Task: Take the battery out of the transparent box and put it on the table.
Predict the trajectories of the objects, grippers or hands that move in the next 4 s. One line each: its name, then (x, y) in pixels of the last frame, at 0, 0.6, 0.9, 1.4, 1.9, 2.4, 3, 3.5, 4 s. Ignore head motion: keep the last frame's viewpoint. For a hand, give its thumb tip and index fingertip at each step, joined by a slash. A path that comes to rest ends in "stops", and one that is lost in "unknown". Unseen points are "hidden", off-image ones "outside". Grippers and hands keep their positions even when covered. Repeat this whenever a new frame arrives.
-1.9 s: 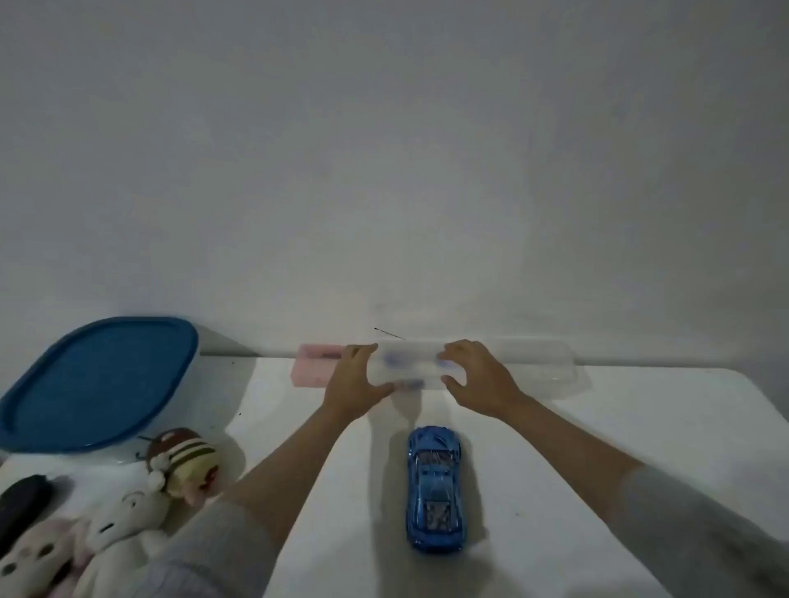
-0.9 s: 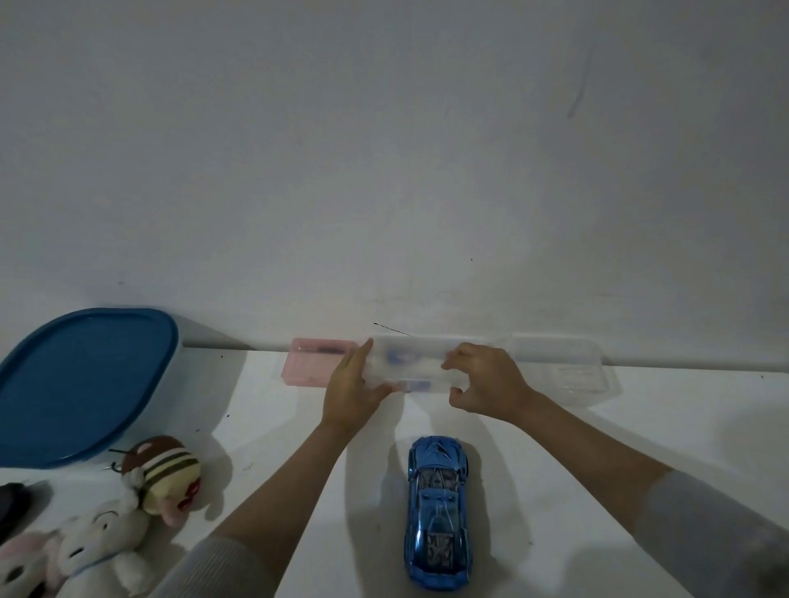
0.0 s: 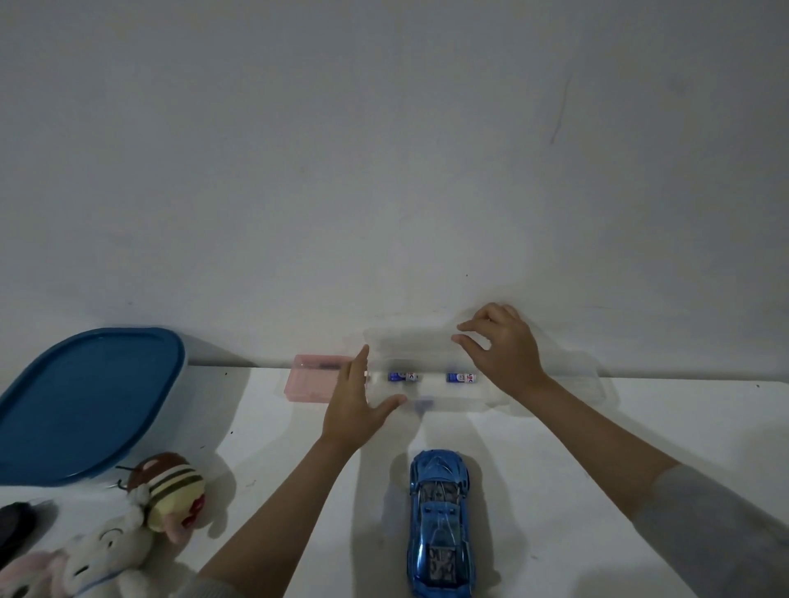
blue and white battery: (404, 377) (404, 377) (406, 377) (397, 386) hidden hidden (397, 390) (458, 417) (473, 439)
right hand: (457, 334)/(464, 330) (437, 369)/(443, 369) (426, 378)/(425, 379) (415, 383)/(400, 384) (416, 389)/(412, 397) (404, 387)/(406, 404) (402, 385)/(416, 396) (462, 419)/(462, 417) (477, 442)/(474, 433)

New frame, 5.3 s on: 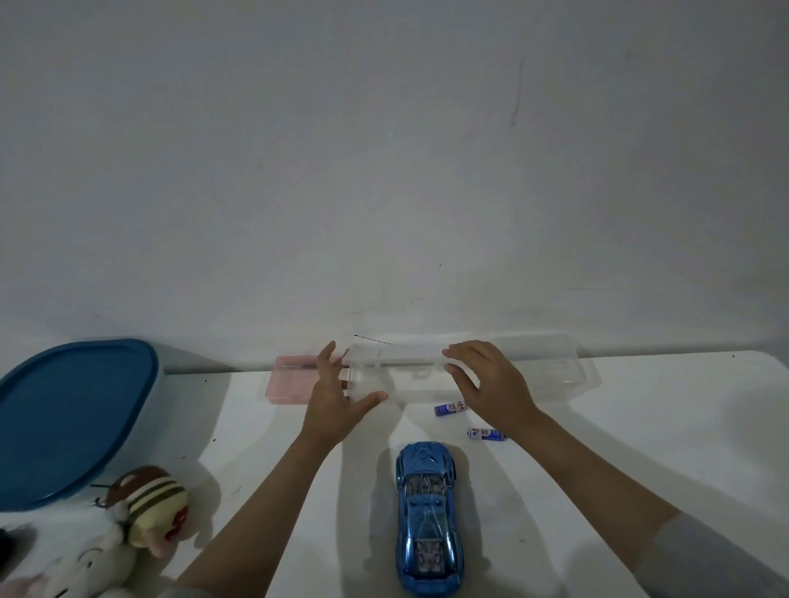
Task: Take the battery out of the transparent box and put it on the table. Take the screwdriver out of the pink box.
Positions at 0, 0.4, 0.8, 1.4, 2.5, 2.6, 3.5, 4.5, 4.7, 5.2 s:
small black screwdriver: (307, 366) (307, 366) (307, 366) (307, 366) (307, 366) (307, 366) (307, 366) (302, 379) (302, 382) (300, 369)
left hand: (385, 395)/(337, 342) (389, 402)/(365, 365) (384, 395)/(366, 366) (294, 399)/(265, 358) (280, 402)/(276, 395) (287, 402)/(277, 391) (291, 403)/(279, 349) (292, 404)/(283, 354) stops
right hand: (452, 363)/(445, 351) (451, 397)/(442, 386) (460, 410)/(442, 392) (319, 392)/(312, 386) (307, 392)/(318, 397) (291, 380)/(307, 385) (327, 343)/(317, 343) (302, 387)/(312, 372) (291, 400)/(312, 376) (303, 381)/(310, 367)

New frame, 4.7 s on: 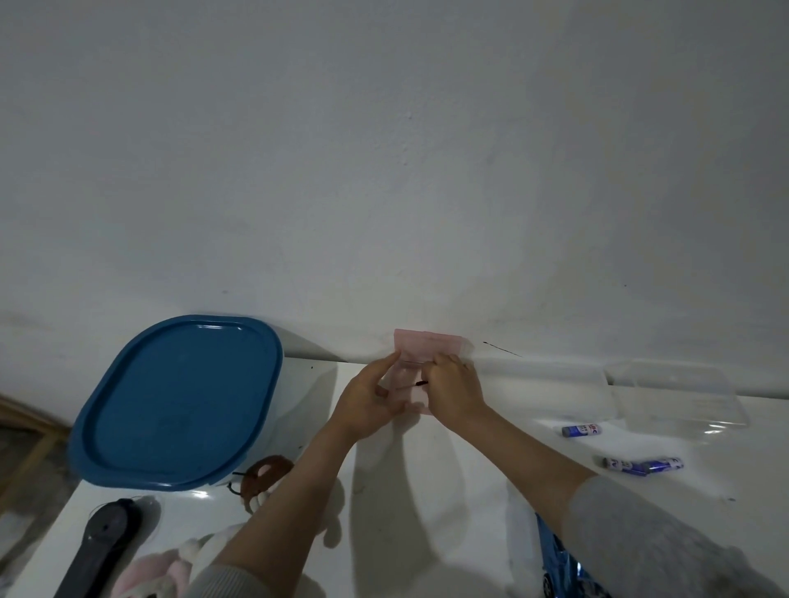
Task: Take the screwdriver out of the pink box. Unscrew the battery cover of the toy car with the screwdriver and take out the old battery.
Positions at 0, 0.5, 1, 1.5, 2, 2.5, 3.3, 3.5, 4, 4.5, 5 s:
pink plastic box: (418, 370) (423, 377) (424, 381) (424, 391) (467, 413) stops
blue toy car: (562, 570) (562, 570) (562, 570) (562, 570) (580, 551) (558, 510) (611, 455) (618, 450) (637, 440) (748, 457) outside
small black screwdriver: (420, 383) (431, 372) (444, 347) (452, 371) (620, 445) (700, 511) (679, 449) (693, 450) (770, 452) outside outside
black battery cover: hidden hidden hidden hidden hidden hidden (653, 472) (662, 467) (690, 457) outside outside
left hand: (406, 405)/(397, 352) (408, 404)/(398, 352) (412, 404)/(397, 356) (417, 413)/(391, 381) (615, 533)/(557, 474) (618, 559)/(593, 484) (622, 487)/(636, 428) (644, 467)/(644, 415) (714, 493)/(663, 432) outside outside
right hand: (407, 400)/(425, 376) (431, 385)/(433, 369) (452, 353)/(452, 351) (453, 386)/(459, 380) (614, 448)/(612, 463) (692, 514)/(693, 504) (671, 459)/(672, 474) (679, 455)/(691, 470) (759, 460)/(768, 471) outside outside

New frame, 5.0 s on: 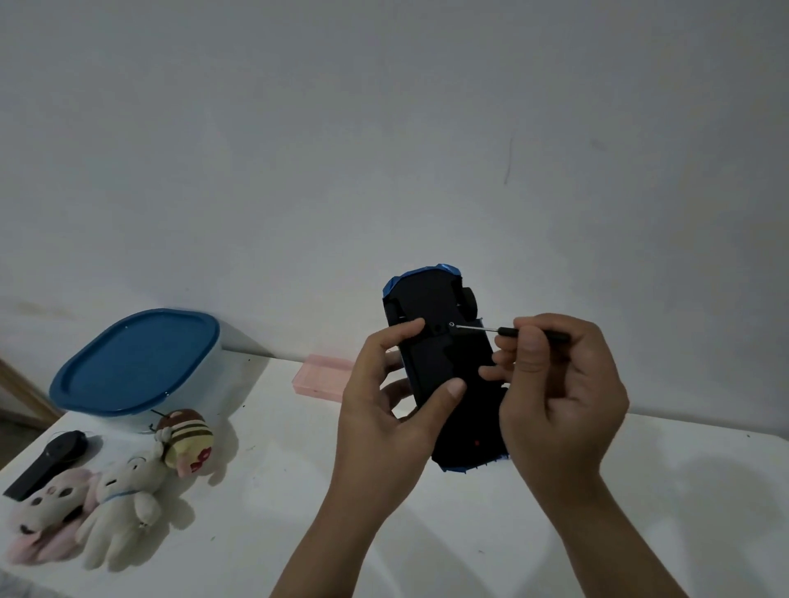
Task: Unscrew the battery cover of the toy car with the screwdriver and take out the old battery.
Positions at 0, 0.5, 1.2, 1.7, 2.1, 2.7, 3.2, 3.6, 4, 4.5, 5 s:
blue toy car: (445, 367) (453, 374) (448, 374) (445, 373) (441, 375) (442, 378) (445, 377) (446, 377) (440, 377) (437, 377) (433, 381)
small black screwdriver: (505, 332) (519, 345) (502, 339) (486, 321) (478, 320) (470, 326) (476, 321) (474, 322) (462, 326) stops
black battery cover: (446, 359) (458, 371) (452, 370) (448, 369) (441, 370) (441, 372) (444, 368) (444, 368) (439, 368) (436, 370) (433, 375)
left hand: (464, 387)/(430, 327) (467, 404)/(447, 346) (461, 404)/(443, 349) (452, 398)/(433, 347) (446, 395)/(424, 347) (445, 396)/(427, 350) (444, 393)/(427, 346) (450, 391)/(433, 343) (438, 388)/(422, 344) (431, 387)/(418, 347) (427, 392)/(414, 353)
right hand: (538, 320)/(523, 319) (555, 330)/(538, 337) (527, 326)/(513, 335) (495, 318)/(516, 296) (495, 317)/(515, 298) (477, 319)/(501, 305) (489, 315)/(508, 298) (482, 313)/(506, 305) (471, 317)/(489, 307) (464, 317)/(477, 297) (463, 328)/(476, 304)

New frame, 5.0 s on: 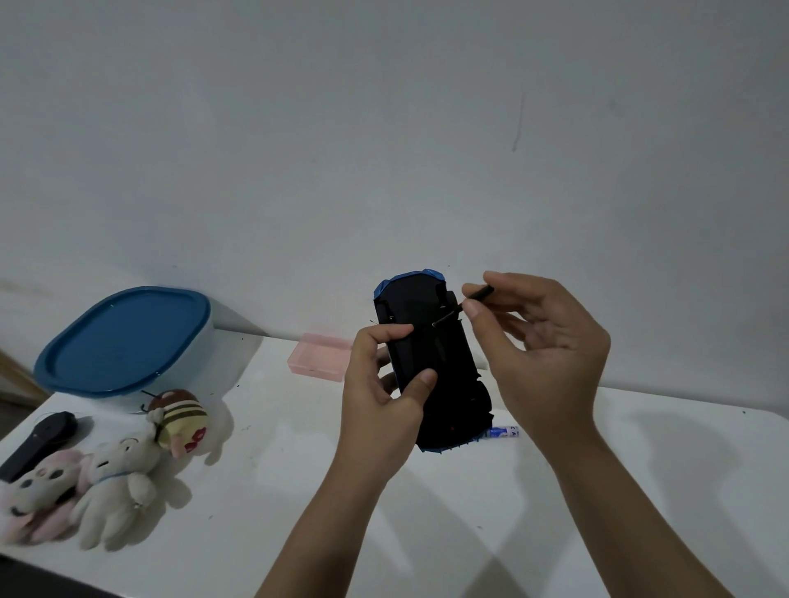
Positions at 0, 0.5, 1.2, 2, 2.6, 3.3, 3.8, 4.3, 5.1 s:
blue toy car: (433, 360) (433, 362) (430, 379) (397, 475) (392, 494) (397, 506) (386, 507) (386, 508) (378, 487)
small black screwdriver: (464, 307) (463, 311) (479, 319) (486, 465) hidden hidden hidden (476, 507) (476, 507)
black battery cover: (435, 355) (436, 356) (431, 372) (395, 474) (386, 492) (390, 504) (439, 491) (464, 549) (443, 562)
left hand: (429, 373)/(416, 332) (428, 373)/(416, 332) (426, 387)/(410, 345) (391, 484)/(384, 444) (385, 503)/(383, 463) (399, 539)/(396, 467) (389, 543)/(382, 470) (385, 544)/(381, 472) (403, 562)/(380, 466)
right hand: (468, 306)/(484, 281) (467, 306)/(484, 280) (489, 334)/(507, 336) (494, 476)/(484, 475) (491, 486)/(491, 470) (419, 495)/(422, 483) (471, 490)/(475, 479) (490, 540)/(488, 529) (401, 487)/(403, 468)

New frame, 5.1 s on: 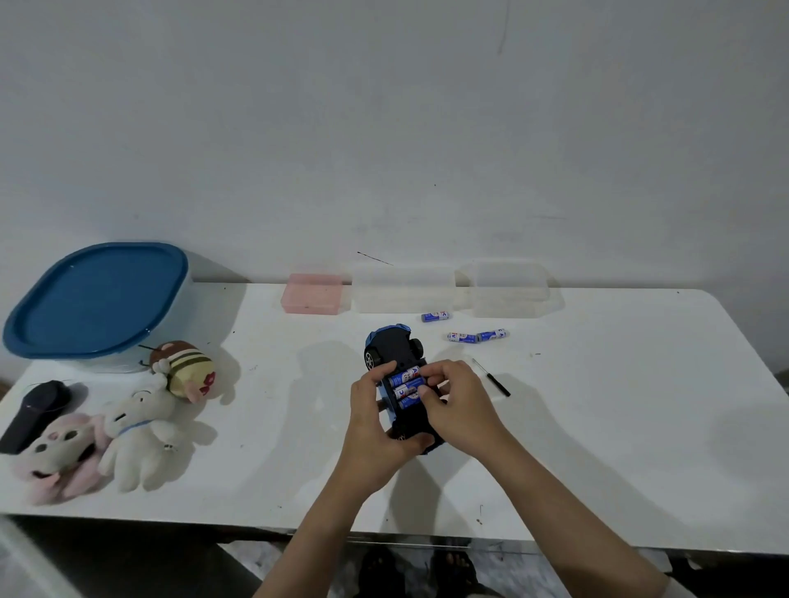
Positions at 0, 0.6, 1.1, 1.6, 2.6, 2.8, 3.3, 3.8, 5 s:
blue toy car: (403, 386) (405, 381) (395, 368) (387, 364) (386, 360) (384, 358) (385, 361) (387, 360) (389, 391)
blue and white battery: (406, 376) (419, 360) (444, 380) (436, 371) (428, 362) (423, 359) hidden hidden hidden
blue and white battery: (409, 387) (409, 381) (402, 369) (392, 363) (397, 359) (397, 358) (395, 362) (392, 366) (446, 362)
blue and white battery: (411, 399) (414, 392) (407, 380) (399, 375) hidden hidden hidden hidden hidden
left hand: (433, 439)/(402, 368) (432, 430)/(399, 363) (428, 416)/(391, 352) (418, 407)/(381, 347) (422, 406)/(385, 345) (422, 407)/(384, 342) (417, 411)/(383, 346) (418, 408)/(383, 344) (390, 423)/(382, 362)
right hand: (420, 385)/(419, 370) (427, 354)/(436, 353) (426, 373)/(417, 367) (405, 368)/(410, 369) (392, 364)/(401, 358) (387, 364)/(404, 366) (390, 370)/(422, 376) (396, 373)/(380, 354) (429, 360)/(425, 370)

